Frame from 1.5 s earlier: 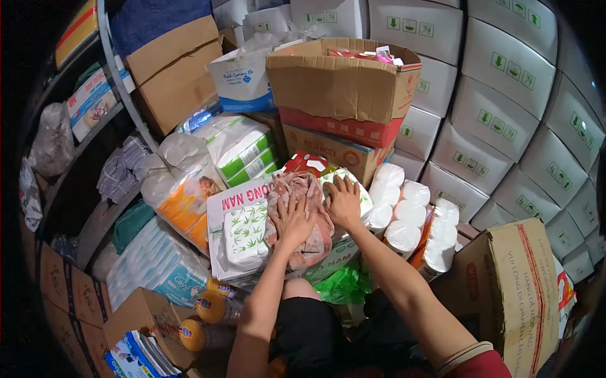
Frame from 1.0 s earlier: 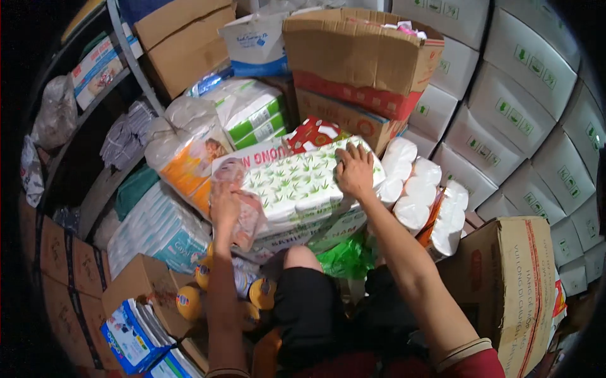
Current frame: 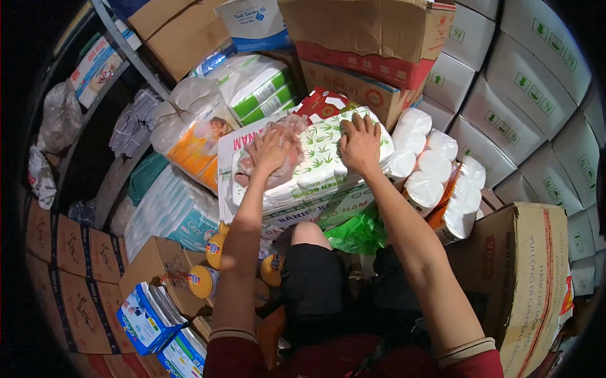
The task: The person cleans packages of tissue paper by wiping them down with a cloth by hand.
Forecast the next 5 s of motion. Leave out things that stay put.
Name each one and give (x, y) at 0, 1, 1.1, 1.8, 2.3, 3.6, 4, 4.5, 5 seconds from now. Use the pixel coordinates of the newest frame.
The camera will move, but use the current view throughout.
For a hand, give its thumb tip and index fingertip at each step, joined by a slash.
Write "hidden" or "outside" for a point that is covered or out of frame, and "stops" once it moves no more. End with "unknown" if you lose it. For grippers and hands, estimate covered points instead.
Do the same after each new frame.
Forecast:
pink patterned cloth: (276, 151) (296, 173) (299, 158) (252, 174) (290, 150) (251, 173) (252, 193) (203, 120) (285, 117)
left hand: (287, 143)/(279, 128) (295, 182)/(292, 153) (306, 194)/(308, 155) (243, 211)/(249, 180) (298, 141)/(290, 125) (242, 158)/(227, 151) (236, 189)/(220, 181) (189, 107)/(179, 101) (277, 131)/(274, 123)

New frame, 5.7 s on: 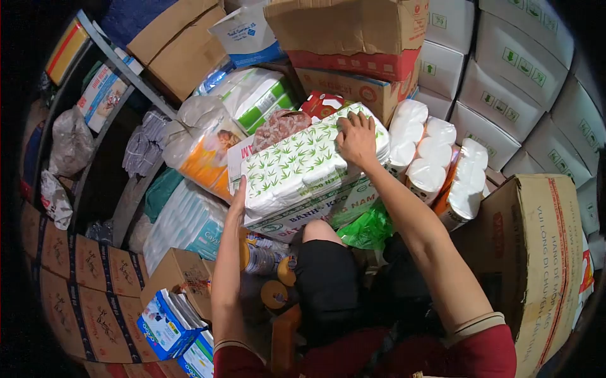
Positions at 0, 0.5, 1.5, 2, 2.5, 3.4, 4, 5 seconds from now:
pink patterned cloth: (281, 128) (281, 128) (281, 128) (281, 128) (288, 121) (273, 141) (247, 177) (291, 110)
green leaf-print tissue pack: (311, 163) (310, 167) (278, 149) (286, 155) (287, 149) (297, 154) stops
left hand: (245, 177)/(253, 179) (250, 191)/(259, 189) (215, 197)/(195, 160) (218, 198)/(217, 176) (287, 136)/(287, 132) (274, 115)/(257, 93) (223, 165)/(224, 147) (260, 130)/(255, 128)
right hand: (341, 133)/(343, 120) (377, 120)/(383, 129) (374, 104)/(360, 100) (312, 117)/(314, 104) (320, 128)/(319, 109) (316, 124)/(319, 108) (317, 123)/(319, 107) (257, 105)/(261, 75)

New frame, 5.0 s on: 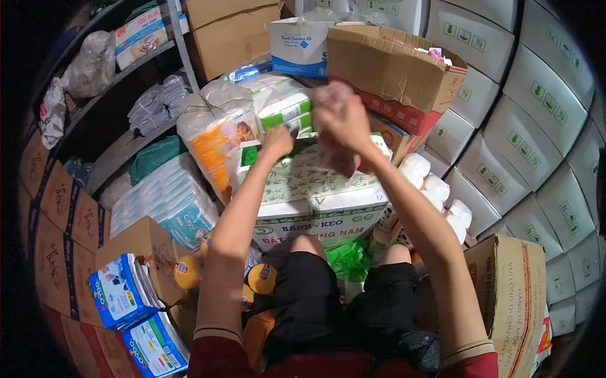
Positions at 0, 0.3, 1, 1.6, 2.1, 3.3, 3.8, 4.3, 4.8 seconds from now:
pink patterned cloth: (334, 128) (320, 165) (350, 159) (358, 146) (404, 174) (380, 170) (359, 182) stops
green leaf-print tissue pack: (308, 168) (305, 173) (306, 167) (312, 167) (318, 167) (287, 199) (91, 307) outside outside
left hand: (293, 134)/(288, 131) (290, 146)/(286, 148) (292, 139)/(286, 146) (292, 138)/(286, 146) (310, 173)/(295, 146) (282, 217)/(269, 180) (67, 311)/(70, 297) unknown
right hand: (320, 111)/(331, 88) (298, 149)/(304, 126) (345, 126)/(354, 115) (355, 148)/(352, 134) (412, 147)/(412, 135) (397, 143)/(390, 134) (371, 165)/(376, 157) stops

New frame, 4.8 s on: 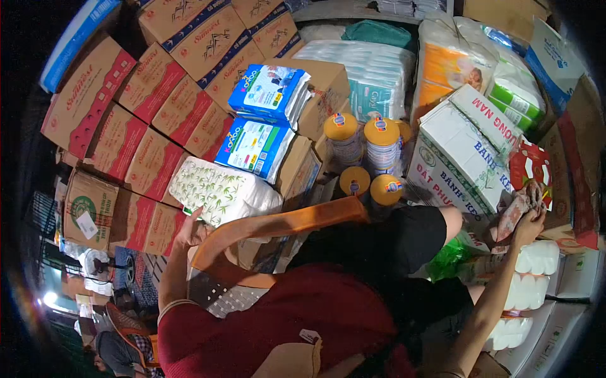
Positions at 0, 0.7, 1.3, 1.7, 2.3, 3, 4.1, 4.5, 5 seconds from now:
pink patterned cloth: (517, 212) (510, 216) (506, 206) (510, 204) (502, 187) (502, 187) (502, 187) (502, 187) (501, 208)
green leaf-print tissue pack: (224, 192) (245, 198) hidden hidden hidden hidden hidden hidden hidden
orange panda toilet paper pack: (508, 334) (508, 334) (508, 334) (508, 334) (508, 334) (498, 331) (561, 245) (507, 135) (490, 143)
left hand: (198, 206)/(220, 219) (279, 114)/(269, 111) (507, 188)/(512, 170) (502, 192)/(504, 176) (495, 190)/(504, 174) (495, 188)/(503, 173) (498, 179)/(507, 178) (457, 102)/(467, 107) (461, 104)/(459, 108)
right hand: (535, 209)/(544, 209) (533, 210)/(543, 208) (536, 216)/(543, 216) (536, 214)/(544, 216) (533, 295)/(544, 310) (513, 317)/(514, 345) unknown

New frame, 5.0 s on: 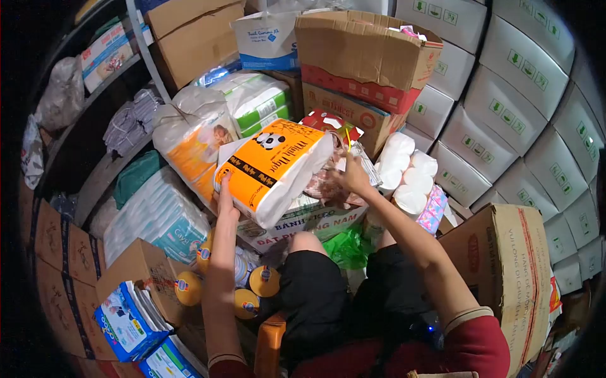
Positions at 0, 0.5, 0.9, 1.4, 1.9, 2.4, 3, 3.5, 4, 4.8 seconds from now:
pink patterned cloth: (333, 181) (363, 149) (364, 113) (281, 170) (289, 170) (317, 164) (294, 38) (289, 145) (309, 129) (283, 152)
orange panda toilet paper pack: (275, 170) (284, 168) (290, 168) stops
left hand: (229, 174)/(231, 176) (238, 160)/(242, 161) (248, 144)/(234, 140) (257, 162)/(249, 148) (255, 155)/(251, 146) (255, 154)/(251, 145) (255, 155)/(249, 147) (253, 156)/(247, 146) (254, 154)/(249, 145) (243, 141)/(237, 142)
right hand: (331, 172)/(344, 154) (366, 105)/(359, 107) outside (264, 130)/(268, 104) (285, 143)/(288, 126) (328, 125)/(335, 119) (312, 14)/(318, 14) (263, 152)/(271, 126) (297, 127)/(306, 114) (260, 144)/(273, 122)

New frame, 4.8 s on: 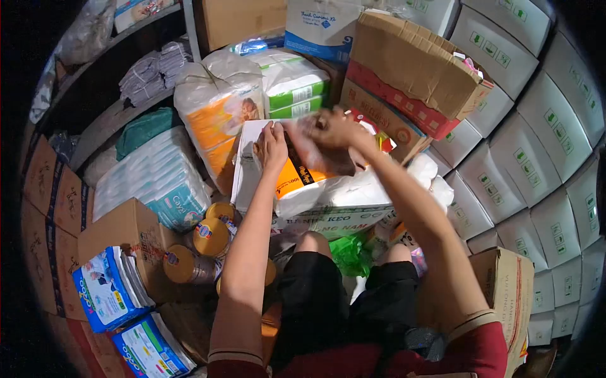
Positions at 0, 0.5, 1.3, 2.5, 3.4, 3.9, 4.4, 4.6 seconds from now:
pink patterned cloth: (320, 146) (331, 145) (331, 145) (331, 145) (306, 139) (291, 144) (295, 156) (286, 157)
left hand: (280, 124)/(271, 123) (301, 142)/(286, 129) (294, 138)/(282, 127) (298, 141)/(282, 129) (288, 147)/(286, 124) (294, 137)/(287, 119) (307, 163)/(306, 136) (287, 162)/(289, 135)
right hand: (304, 134)/(319, 114) (487, 334)/(409, 255) (497, 377)/(492, 356) (309, 306)/(300, 286) (346, 141)/(362, 130) (345, 147)/(361, 134) stops

